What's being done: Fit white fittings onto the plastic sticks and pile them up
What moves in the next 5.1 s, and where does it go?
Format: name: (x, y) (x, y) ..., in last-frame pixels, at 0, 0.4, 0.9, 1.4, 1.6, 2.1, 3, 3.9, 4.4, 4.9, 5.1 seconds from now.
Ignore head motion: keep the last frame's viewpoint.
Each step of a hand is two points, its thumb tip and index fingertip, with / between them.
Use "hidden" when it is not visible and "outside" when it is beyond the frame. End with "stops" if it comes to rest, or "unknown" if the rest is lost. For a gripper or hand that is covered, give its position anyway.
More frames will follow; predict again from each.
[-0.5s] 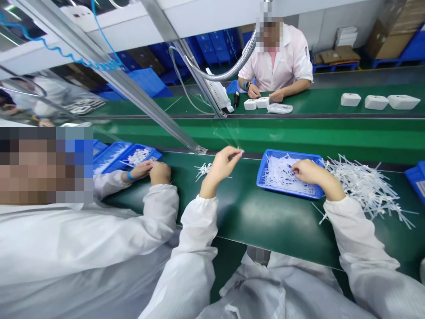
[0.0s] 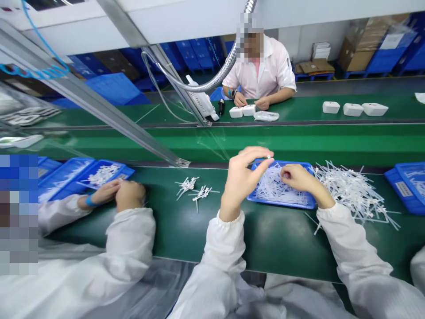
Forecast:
white fitting with short stems: (271, 159) (279, 159) (291, 164) (294, 163) (293, 163) (292, 163) (293, 162) (291, 163) (311, 165) hidden hidden
thin translucent plastic stick: (284, 173) (310, 151) (312, 159) (312, 158) (312, 158) (312, 158) (315, 158) (313, 159) (345, 147) hidden hidden
left hand: (274, 159)/(272, 158) (287, 162)/(285, 160) (295, 166)/(294, 165) (292, 164)/(289, 162) (292, 164)/(289, 163) (292, 164)/(291, 164) (292, 163)/(291, 162) (292, 164)/(291, 163) (275, 172)/(275, 165) (199, 199)/(197, 194) (197, 197)/(194, 195)
right hand: (284, 178)/(283, 180) (296, 160)/(304, 155) (295, 160)/(308, 160) (293, 160)/(304, 161) (292, 158)/(303, 160) (293, 158)/(304, 159) (296, 158)/(306, 159) (294, 160)/(305, 163) (317, 154)/(328, 142) unknown

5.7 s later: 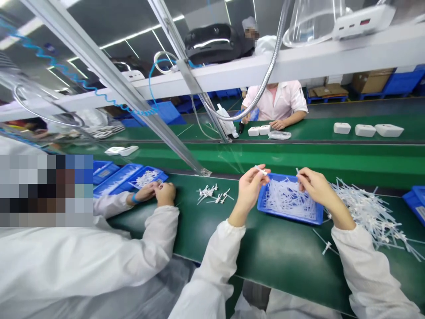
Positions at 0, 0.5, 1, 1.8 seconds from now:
white fitting with short stems: (264, 171) (296, 173) (297, 175) (296, 178)
thin translucent plastic stick: (301, 175) (330, 170) (317, 172) (317, 175)
left hand: (262, 172)/(263, 169) (298, 174)/(298, 175) (299, 176)/(297, 175) (298, 179)/(296, 179)
right hand: (296, 177)/(296, 182) (309, 171)/(316, 171) (300, 172)/(308, 173) (298, 176)/(306, 177)

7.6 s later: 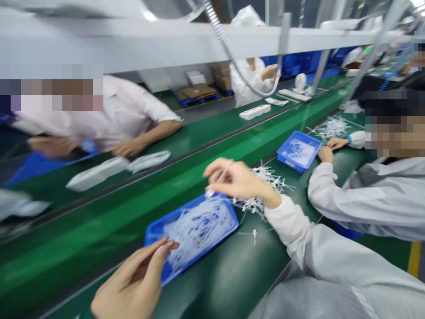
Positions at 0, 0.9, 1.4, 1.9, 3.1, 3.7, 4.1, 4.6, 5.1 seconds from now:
white fitting with short stems: hidden (135, 299) (117, 248) (183, 209) (181, 210) (186, 208) (187, 209) (182, 213) (181, 212)
thin translucent plastic stick: hidden hidden (199, 181) (211, 179) (203, 180) (208, 176) (207, 177) (256, 137) hidden
left hand: (168, 255)/(163, 239) outside (115, 247)/(134, 238) (192, 207)/(190, 204) (182, 209)/(182, 209) (184, 209)/(183, 210) (187, 208)/(185, 210) (183, 211)/(174, 218) (181, 210)/(173, 214)
right hand: (205, 195)/(205, 181) (210, 226)/(211, 227) (188, 196)/(193, 191) (191, 201)/(203, 193) (191, 208)/(192, 161) (195, 197)/(194, 182) (194, 198)/(195, 184) (248, 132)/(246, 149) (300, 141)/(303, 139)

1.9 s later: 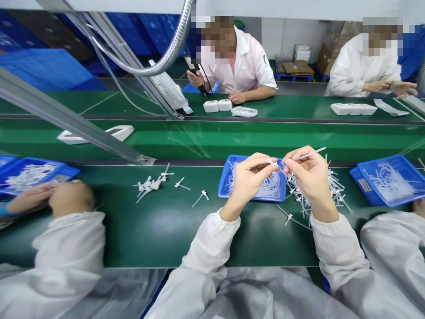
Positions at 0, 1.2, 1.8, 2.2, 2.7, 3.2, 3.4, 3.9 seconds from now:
white fitting with short stems: (272, 162) (273, 163) (272, 163) (272, 164) (269, 165) (264, 163) stops
thin translucent plastic stick: (310, 154) (300, 150) (303, 150) (303, 150) (369, 140) hidden hidden hidden
left hand: (279, 166)/(278, 162) (275, 163)/(272, 162) (272, 163)/(269, 163) (274, 164)/(270, 164) (271, 164)/(263, 164) (266, 162)/(258, 160) stops
right hand: (285, 162)/(293, 160) (282, 166)/(297, 129) (287, 160)/(287, 147) (287, 160)/(288, 149) (366, 129)/(344, 146) (406, 173)/(415, 174) (408, 174)/(414, 175) (409, 175)/(415, 174)

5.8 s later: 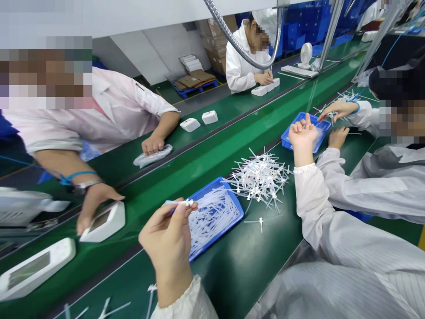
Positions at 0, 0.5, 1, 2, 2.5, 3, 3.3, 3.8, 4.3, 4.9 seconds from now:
white fitting with short stems: (189, 203) (186, 201) (155, 211) (170, 205) (180, 201) (179, 202) (180, 201) (185, 200) (188, 197) (185, 203)
left hand: (186, 202)/(180, 204) (184, 200)/(181, 203) (147, 215)/(155, 212) (172, 204)/(175, 204) (182, 203)/(184, 200) (180, 203)/(183, 202) (182, 202)/(185, 201) (188, 201)/(190, 199) (184, 200)/(186, 198) (190, 204)/(190, 202)
right hand: (310, 124)/(309, 115) (309, 112)/(304, 108) (219, 219)/(219, 222) (192, 169)/(205, 164) (184, 196)/(192, 173) (183, 201)/(182, 157) (179, 202)/(191, 143) (182, 197)/(180, 151) (187, 193)/(195, 180) (183, 202)/(196, 191)

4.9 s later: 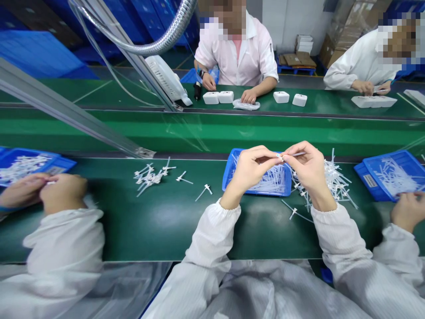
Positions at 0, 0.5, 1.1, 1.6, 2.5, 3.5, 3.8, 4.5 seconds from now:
white fitting with short stems: (207, 187) (207, 187) (207, 187) (207, 187) (249, 174) (291, 162) (287, 157) (284, 156)
left hand: (284, 161)/(282, 159) (287, 162)/(282, 160) (243, 160)/(244, 158) (210, 193)/(206, 183) (251, 174)/(247, 172) (287, 169)/(291, 159) (284, 164)/(287, 152) (285, 155)/(284, 154)
right hand: (282, 156)/(290, 155) (284, 160)/(295, 159) (321, 161)/(318, 143) (332, 159)/(341, 138) (267, 190)/(260, 173) (290, 158)/(301, 156) (288, 155)/(298, 156) (287, 158)/(299, 163)

